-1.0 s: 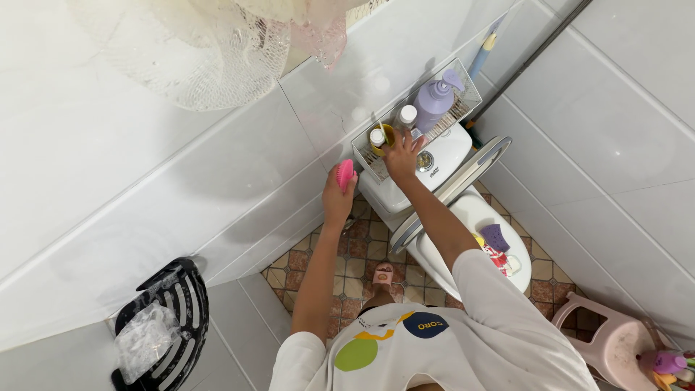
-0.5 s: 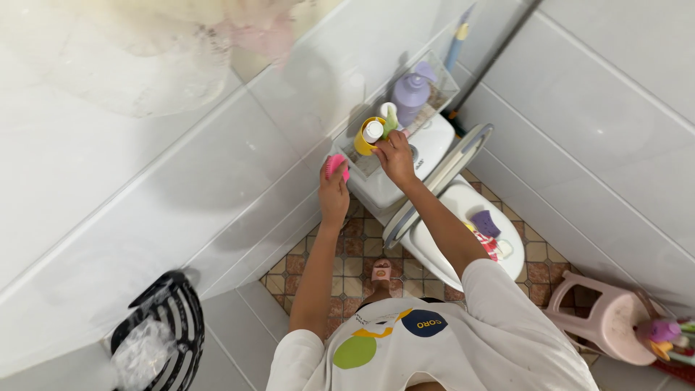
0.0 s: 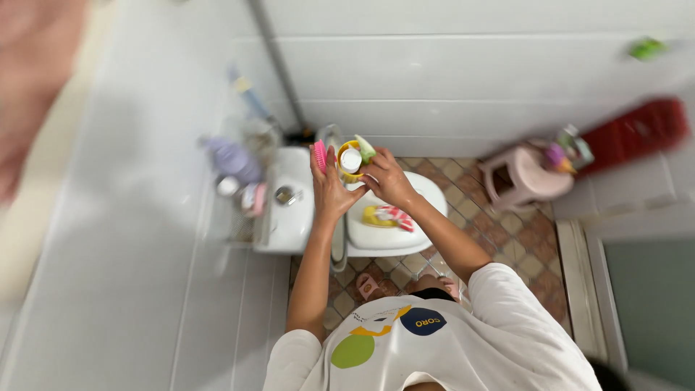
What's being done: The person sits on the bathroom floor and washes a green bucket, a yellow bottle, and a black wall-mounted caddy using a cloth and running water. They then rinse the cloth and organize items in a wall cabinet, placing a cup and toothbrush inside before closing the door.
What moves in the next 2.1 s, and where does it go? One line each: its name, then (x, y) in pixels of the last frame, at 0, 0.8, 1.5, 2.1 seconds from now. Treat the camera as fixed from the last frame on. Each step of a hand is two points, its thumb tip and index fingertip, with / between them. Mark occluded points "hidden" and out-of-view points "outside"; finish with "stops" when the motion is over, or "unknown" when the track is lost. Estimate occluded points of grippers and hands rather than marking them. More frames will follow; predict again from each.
pink scrub brush: (319, 155) (632, 196) outside outside
yellow cup with white tube and green brush: (351, 161) (654, 230) outside outside
left hand: (366, 185)/(328, 145) (650, 250)/(656, 202) outside outside
right hand: (361, 180)/(360, 171) (651, 244)/(672, 247) outside outside

